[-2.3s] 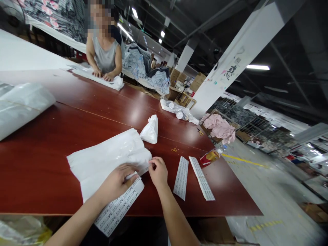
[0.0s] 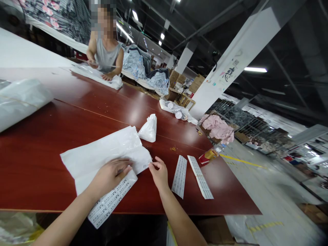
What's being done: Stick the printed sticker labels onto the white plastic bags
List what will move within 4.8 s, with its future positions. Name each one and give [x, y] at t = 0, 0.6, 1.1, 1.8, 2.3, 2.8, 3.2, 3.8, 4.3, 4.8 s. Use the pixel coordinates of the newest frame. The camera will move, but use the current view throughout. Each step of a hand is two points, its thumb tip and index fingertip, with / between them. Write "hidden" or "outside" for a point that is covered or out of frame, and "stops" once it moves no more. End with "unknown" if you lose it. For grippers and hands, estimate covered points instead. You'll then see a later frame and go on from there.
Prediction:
printed sticker label sheet: [113, 200] [113, 198] [116, 229] [109, 192] [121, 196] [129, 196] [122, 216] [123, 215] [118, 230] [109, 192]
stack of white plastic bags: [104, 156] [103, 155] [106, 160] [106, 154] [103, 160] [103, 160] [103, 160] [105, 162] [99, 163] [98, 155]
left hand: [131, 169]/[132, 168] [131, 167]/[129, 171] [135, 195]/[135, 196] [122, 162]/[115, 173] [127, 171]/[124, 176] [129, 168]/[125, 175] [134, 178]/[134, 179] [132, 178]/[132, 180] [136, 185]/[134, 189] [123, 158]/[121, 166]
right hand: [150, 164]/[150, 164] [149, 163]/[146, 160] [108, 176]/[105, 165] [145, 154]/[142, 149] [128, 172]/[127, 167] [147, 159]/[146, 158] [151, 161]/[150, 160] [147, 164]/[146, 159] [123, 165]/[120, 162] [146, 139]/[143, 138]

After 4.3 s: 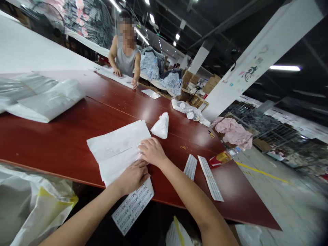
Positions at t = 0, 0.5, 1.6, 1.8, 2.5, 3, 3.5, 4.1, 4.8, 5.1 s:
printed sticker label sheet: [133, 206] [128, 173] [135, 158] [135, 158] [136, 175] [133, 182] [138, 181] [136, 171] [138, 172] [137, 174]
stack of white plastic bags: [120, 149] [121, 141] [121, 141] [121, 141] [121, 141] [120, 146] [118, 144] [118, 147] stops
left hand: [149, 172]/[147, 176] [140, 146]/[138, 154] [139, 145]/[135, 152] [138, 143]/[133, 152] [146, 158]/[147, 157] [147, 163]/[148, 163] [146, 163]/[150, 162] [143, 151]/[144, 154] [143, 153]/[142, 160] [144, 155]/[143, 161]
right hand: [138, 154]/[136, 150] [160, 133]/[157, 132] [142, 149]/[141, 144] [143, 149]/[140, 146] [154, 146]/[155, 146] [155, 146]/[153, 148] [124, 131]/[125, 134] [147, 161]/[144, 157] [157, 153]/[159, 148] [159, 152]/[154, 150]

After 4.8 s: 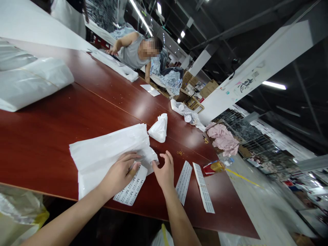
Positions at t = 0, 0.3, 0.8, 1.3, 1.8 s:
printed sticker label sheet: [132, 187] [131, 189] [128, 218] [129, 175] [131, 180]
left hand: [140, 164]/[137, 170] [141, 166]/[139, 171] [146, 192]/[146, 192] [135, 154]/[135, 162] [137, 157]/[126, 166]
right hand: [154, 161]/[157, 156] [157, 159]/[151, 157] [114, 171]/[111, 163] [136, 141]/[135, 139] [141, 164]/[139, 162]

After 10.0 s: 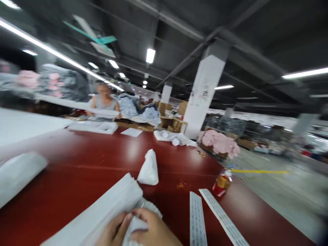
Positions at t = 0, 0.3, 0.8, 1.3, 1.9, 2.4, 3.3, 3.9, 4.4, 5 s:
printed sticker label sheet: [134, 231] [139, 232] outside outside outside outside outside outside outside outside
stack of white plastic bags: [105, 219] [105, 219] [105, 219] [105, 219] [96, 237] outside outside outside outside outside
left hand: [133, 213]/[134, 224] [132, 211]/[131, 217] [134, 218]/[131, 228] [138, 241]/outside outside outside [119, 224]/outside [119, 224]/[114, 242] [124, 237]/outside outside
right hand: [133, 236]/[133, 209] [139, 217]/[139, 212] [136, 223]/[133, 222] [159, 199]/[159, 197] [148, 207]/[145, 203] outside [124, 241]/[129, 217] [133, 245]/[132, 245] [150, 207]/[152, 206] [150, 206]/[145, 207]

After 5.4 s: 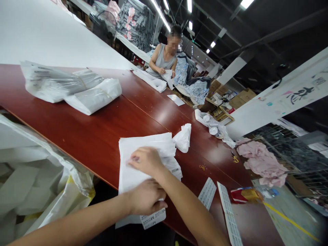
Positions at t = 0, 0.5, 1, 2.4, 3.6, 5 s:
printed sticker label sheet: [153, 217] [155, 180] [156, 183] [153, 181] [152, 183] [153, 180]
stack of white plastic bags: [146, 169] [145, 162] stops
left hand: [166, 205]/[163, 203] [161, 168]/[154, 172] [161, 167]/[153, 173] [159, 162]/[154, 169] [158, 164]/[150, 174] [158, 165]/[148, 173]
right hand: [130, 160]/[133, 160] [162, 176]/[161, 169] [188, 166]/[186, 165] [158, 172]/[159, 166] [175, 163]/[175, 166] [155, 173]/[156, 173]

